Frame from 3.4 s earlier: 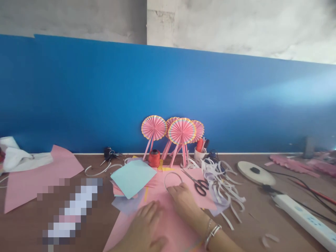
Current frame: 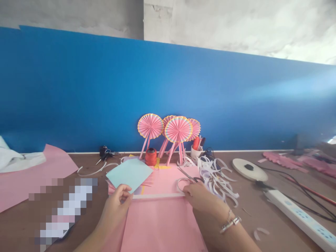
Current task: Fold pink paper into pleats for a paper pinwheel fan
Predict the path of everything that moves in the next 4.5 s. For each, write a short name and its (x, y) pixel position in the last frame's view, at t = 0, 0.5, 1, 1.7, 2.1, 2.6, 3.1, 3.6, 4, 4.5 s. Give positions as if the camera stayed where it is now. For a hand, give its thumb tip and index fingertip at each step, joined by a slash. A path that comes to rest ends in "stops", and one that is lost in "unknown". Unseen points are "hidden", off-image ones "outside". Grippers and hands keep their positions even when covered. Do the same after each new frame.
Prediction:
thin roll of white tape: (184, 185) (181, 179) (181, 178) (187, 177) (190, 168) hidden hidden hidden hidden hidden
strip of white tape: (158, 196) (153, 188) (153, 187) (154, 185) (154, 197) (140, 174) (162, 174) (157, 191) (157, 200) (159, 206)
left hand: (132, 195)/(131, 193) (128, 190)/(125, 188) (129, 189)/(125, 188) (122, 196)/(122, 196) (122, 188)/(127, 186) (126, 175)/(126, 171) (147, 166)/(147, 162) (130, 188)/(130, 183) (129, 201)/(135, 196) (129, 205)/(136, 199)
right hand: (190, 193)/(190, 200) (186, 183)/(185, 191) (186, 182)/(190, 192) (184, 179)/(188, 187) (191, 168)/(189, 162) (176, 187)/(171, 174) (172, 201)/(163, 182) (182, 189)/(180, 188) (184, 198)/(178, 191) (186, 201)/(179, 197)

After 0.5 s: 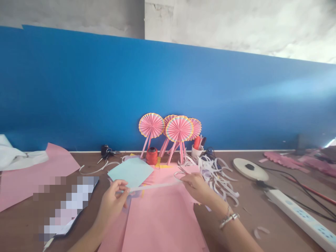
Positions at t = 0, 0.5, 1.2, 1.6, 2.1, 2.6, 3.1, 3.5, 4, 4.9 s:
thin roll of white tape: (182, 178) (182, 176) (187, 176) (191, 167) hidden hidden hidden hidden hidden hidden
strip of white tape: (154, 186) (154, 185) (155, 183) (156, 194) (142, 172) (163, 172) (158, 190) (158, 199) (160, 204) (160, 202)
left hand: (129, 188)/(126, 187) (130, 187)/(126, 186) (124, 194)/(124, 194) (124, 186)/(128, 183) (127, 173)/(128, 169) (149, 164)/(148, 160) (131, 186)/(131, 181) (130, 199)/(136, 194) (130, 203)/(138, 197) (135, 197)/(139, 192)
right hand: (187, 182)/(186, 190) (187, 181)/(190, 190) (185, 178)/(189, 186) (192, 167)/(190, 161) (177, 185)/(172, 173) (173, 199)/(164, 181) (182, 188)/(181, 186) (184, 197)/(179, 190) (187, 200)/(180, 195) (184, 196)/(179, 192)

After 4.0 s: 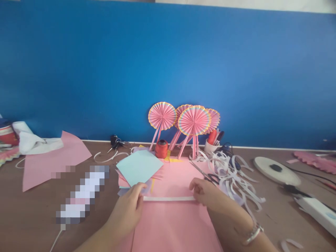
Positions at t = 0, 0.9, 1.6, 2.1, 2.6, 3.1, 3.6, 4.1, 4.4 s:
left hand: (139, 196)/(147, 190) (144, 191)/(148, 186) (144, 198)/(149, 188) (142, 194)/(145, 185) stops
right hand: (199, 197)/(190, 192) (196, 194)/(190, 189) (198, 194)/(198, 193) (201, 195)/(196, 187) (200, 197)/(194, 189) stops

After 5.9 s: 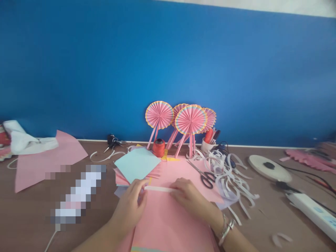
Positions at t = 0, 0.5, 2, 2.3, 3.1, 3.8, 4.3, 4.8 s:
pink paper sheet with striped edge: (171, 218) (169, 216) (176, 207) (172, 203) (177, 196) (176, 198) (175, 200) (174, 201)
strip of white tape: (169, 190) (166, 191) (168, 180) (168, 174) (164, 169) hidden hidden hidden
left hand: (144, 191)/(149, 183) (150, 191)/(147, 184) (159, 177)/(155, 186) (162, 169)/(160, 177) (159, 166)/(156, 174) (163, 170)/(163, 171) (161, 170)/(163, 173) (161, 172)/(164, 176)
right hand: (174, 192)/(170, 194) (173, 191)/(173, 198) (166, 184)/(166, 177) (170, 178)/(167, 177) (171, 163)/(167, 164) (165, 165)/(162, 169) (165, 168)/(160, 173) (167, 170)/(161, 177)

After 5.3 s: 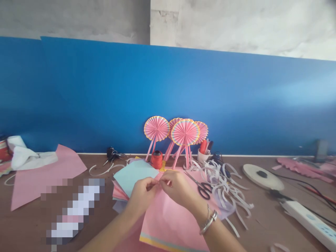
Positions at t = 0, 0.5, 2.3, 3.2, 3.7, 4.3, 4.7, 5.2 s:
pink paper sheet with striped edge: (173, 213) (173, 214) (173, 231) stops
black-handled scissors: (200, 185) (200, 185) (200, 185) (198, 176) (167, 176) (167, 176) (164, 177) (165, 175)
narrow yellow paper strip: hidden hidden (147, 199) (146, 201) (155, 177) (156, 180) (154, 181) (148, 169)
left hand: (160, 184)/(161, 189) (161, 185)/(162, 189) (141, 198)/(147, 203) (146, 199)/(147, 206) (154, 174)/(154, 177) (158, 180)/(160, 176) (156, 174)/(157, 176) (145, 164)/(145, 165)
right hand: (165, 183)/(160, 189) (166, 185)/(162, 191) (206, 189)/(201, 183) (201, 182)/(201, 182) (162, 181)/(163, 171) (163, 183)/(163, 174) (158, 184)/(161, 172) (161, 181)/(163, 173)

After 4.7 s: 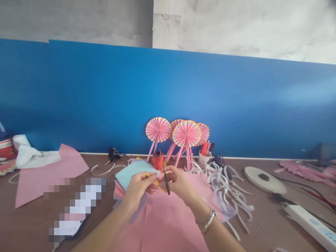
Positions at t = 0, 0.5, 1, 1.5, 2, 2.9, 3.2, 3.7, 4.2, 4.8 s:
black-handled scissors: (165, 178) (167, 175) (164, 179) (160, 184) stops
narrow yellow paper strip: (155, 182) (149, 170) (149, 169) (146, 167) (149, 168) (149, 168) (149, 168) (148, 169) (150, 171) (150, 172)
left hand: (158, 175)/(158, 177) (147, 164)/(146, 166) (153, 170)/(152, 175) (147, 167)/(149, 168) (150, 168)/(151, 171) (150, 168)/(150, 170) (150, 168)/(150, 170) stops
right hand: (159, 185)/(163, 173) (162, 182)/(164, 173) (158, 187)/(161, 177) (156, 193)/(159, 187) (155, 193)/(158, 186) (154, 191)/(156, 188) (154, 191)/(156, 189) (154, 192)/(157, 190) stops

